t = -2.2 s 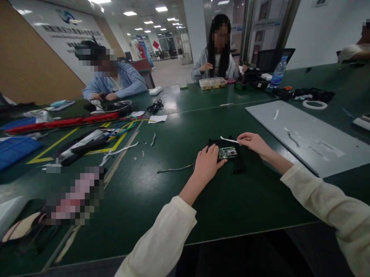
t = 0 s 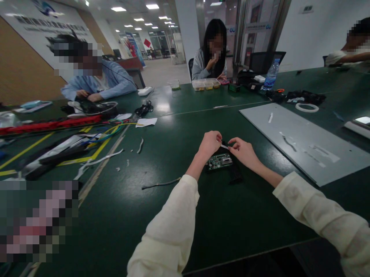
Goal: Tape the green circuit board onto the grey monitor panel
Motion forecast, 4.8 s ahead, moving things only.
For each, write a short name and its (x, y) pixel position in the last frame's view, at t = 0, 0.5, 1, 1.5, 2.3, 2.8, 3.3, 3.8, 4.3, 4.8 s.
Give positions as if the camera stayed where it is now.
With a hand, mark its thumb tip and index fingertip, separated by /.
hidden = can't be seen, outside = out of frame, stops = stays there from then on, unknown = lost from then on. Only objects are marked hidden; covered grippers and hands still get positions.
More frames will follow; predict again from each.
green circuit board in black bracket: (219, 162) (221, 160) (221, 160) (220, 161) (220, 161) (221, 161) (221, 161) (220, 161) (226, 163) (227, 160)
white tape strip: (288, 142) (288, 142) (288, 142) (288, 142) (288, 142) (288, 142) (288, 142) (289, 137) (220, 149) (209, 171)
left hand: (219, 142)/(223, 141) (222, 143)/(226, 142) (220, 143)/(225, 142) (220, 144)/(225, 142) (217, 141)/(221, 139) (219, 141)/(223, 139) (220, 142)/(222, 138) (220, 132)/(221, 131) (226, 159)/(225, 150) (226, 160)/(224, 153)
right hand: (230, 148)/(229, 145) (231, 149)/(228, 142) (231, 149)/(229, 143) (231, 149)/(229, 145) (231, 150)/(228, 146) (231, 149)/(230, 146) (294, 130)/(297, 133) (289, 136)/(290, 137) (230, 152)/(227, 153) (209, 175)/(211, 174)

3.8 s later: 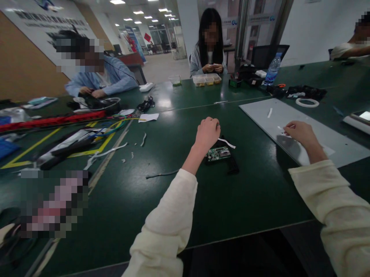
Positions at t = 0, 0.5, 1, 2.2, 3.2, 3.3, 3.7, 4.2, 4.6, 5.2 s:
green circuit board in black bracket: (218, 154) (223, 156) (224, 153) (224, 158) (226, 167) (226, 167) (225, 162) (224, 156) stops
white tape strip: (285, 132) (215, 146) (203, 166) (204, 172) (204, 172) (205, 172) (204, 171) (201, 171) (201, 170) (199, 168)
white tape strip: (270, 112) (270, 112) (270, 112) (270, 114) (204, 158) (204, 160) (206, 160) (211, 159) (209, 160) (207, 160)
left hand: (218, 126)/(219, 126) (223, 152)/(222, 143) (223, 153)/(222, 146) (224, 151)/(221, 148) (224, 155)/(221, 143) (222, 157)/(220, 143) (225, 162)/(222, 146) (225, 153)/(220, 143) (229, 161)/(220, 149) (225, 164)/(218, 151)
right hand: (285, 130)/(286, 132) (226, 144)/(223, 146) (207, 165)/(209, 165) (266, 97)/(270, 93) (207, 163)/(197, 147) (207, 164)/(198, 147) (204, 164)/(203, 146) (228, 142)/(229, 131) (264, 130)/(271, 128) (260, 131)/(266, 128)

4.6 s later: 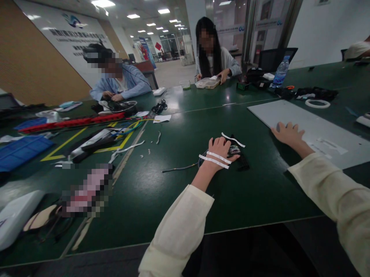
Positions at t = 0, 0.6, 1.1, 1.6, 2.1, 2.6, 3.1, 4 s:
green circuit board in black bracket: (232, 152) (231, 152) (223, 140) (219, 136) (224, 139) (233, 147) (238, 148) (237, 148)
grey monitor panel: (305, 135) (303, 135) (279, 139) (252, 146) (241, 156) (235, 158) (234, 159) (230, 159)
white tape strip: (234, 139) (232, 139) (227, 123) (224, 118) (229, 122) (236, 135) (242, 136) (243, 135)
white tape strip: (214, 161) (212, 160) (198, 156) (193, 155) (199, 156) (211, 161) (217, 161) (216, 164)
white tape strip: (219, 157) (217, 156) (205, 150) (201, 147) (206, 149) (217, 155) (223, 155) (222, 157)
left hand: (239, 156)/(230, 146) (235, 159)/(228, 147) (225, 148)/(219, 134) (224, 144)/(215, 131) (227, 148)/(219, 135) (237, 156)/(228, 144) (241, 156)/(233, 146) (238, 154)/(229, 146)
right hand: (273, 129)/(280, 127) (269, 130)/(275, 127) (256, 144)/(255, 135) (248, 172)/(237, 158) (261, 144)/(254, 136) (263, 140)/(261, 132) (260, 141)/(258, 132) (259, 141)/(258, 132)

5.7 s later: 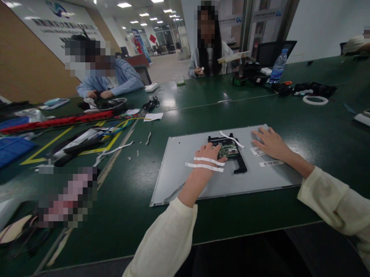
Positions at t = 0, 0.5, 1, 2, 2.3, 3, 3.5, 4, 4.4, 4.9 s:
white tape strip: (205, 167) (203, 166) (207, 158) (212, 150) stops
white tape strip: (209, 160) (207, 159) (212, 151) (216, 145) stops
left hand: (225, 159)/(219, 148) (224, 158)/(218, 148) (224, 140)/(224, 134) (224, 140)/(226, 132) (225, 140)/(226, 133) (226, 139)/(225, 139) stops
right hand: (254, 142)/(253, 133) (251, 140)/(250, 131) (245, 143)/(239, 133) (247, 140)/(241, 140) (247, 142)/(242, 142) (246, 146)/(242, 146) (247, 145)/(238, 139) (243, 155)/(237, 141) (241, 153)/(233, 141) (245, 160)/(237, 143)

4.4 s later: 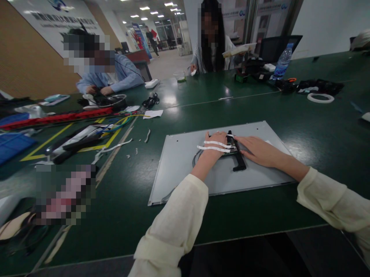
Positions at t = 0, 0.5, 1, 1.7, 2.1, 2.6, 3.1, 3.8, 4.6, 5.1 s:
left hand: (226, 138)/(227, 136) (226, 138)/(227, 137) (226, 138)/(226, 137) (225, 139)/(226, 138) (228, 142)/(227, 139) (231, 141)/(229, 136) (232, 143)/(230, 137) (231, 145)/(231, 139) (230, 143)/(230, 136) (231, 142)/(229, 137)
right hand: (242, 152)/(234, 139) (245, 160)/(238, 142) (246, 159)/(239, 145) (242, 151)/(236, 142) (240, 150)/(235, 141) stops

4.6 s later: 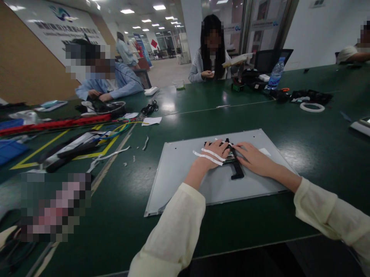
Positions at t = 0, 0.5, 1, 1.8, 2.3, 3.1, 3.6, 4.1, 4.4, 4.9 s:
white tape strip: (208, 158) (208, 154) (207, 158) (209, 165) (196, 165) (213, 179) (214, 181) stops
white tape strip: (213, 153) (215, 153) (215, 159) (222, 174) (242, 164) (243, 170) (242, 169) (242, 170) stops
left hand: (229, 151)/(229, 144) (229, 150)/(228, 144) (229, 148)/(227, 138) (222, 146)/(223, 139) (220, 141)/(227, 154) (235, 165)/(230, 169) (231, 164)/(232, 163) (233, 167)/(231, 162) (231, 168)/(230, 162) (229, 169)/(228, 163)
right hand: (239, 159)/(232, 148) (240, 158)/(233, 147) (246, 151)/(240, 143) (235, 166)/(233, 170) (251, 153)/(254, 160) (247, 161)/(254, 166) (247, 160)/(253, 165) (246, 164)/(254, 167) (249, 163)/(258, 165) (244, 192)/(231, 189)

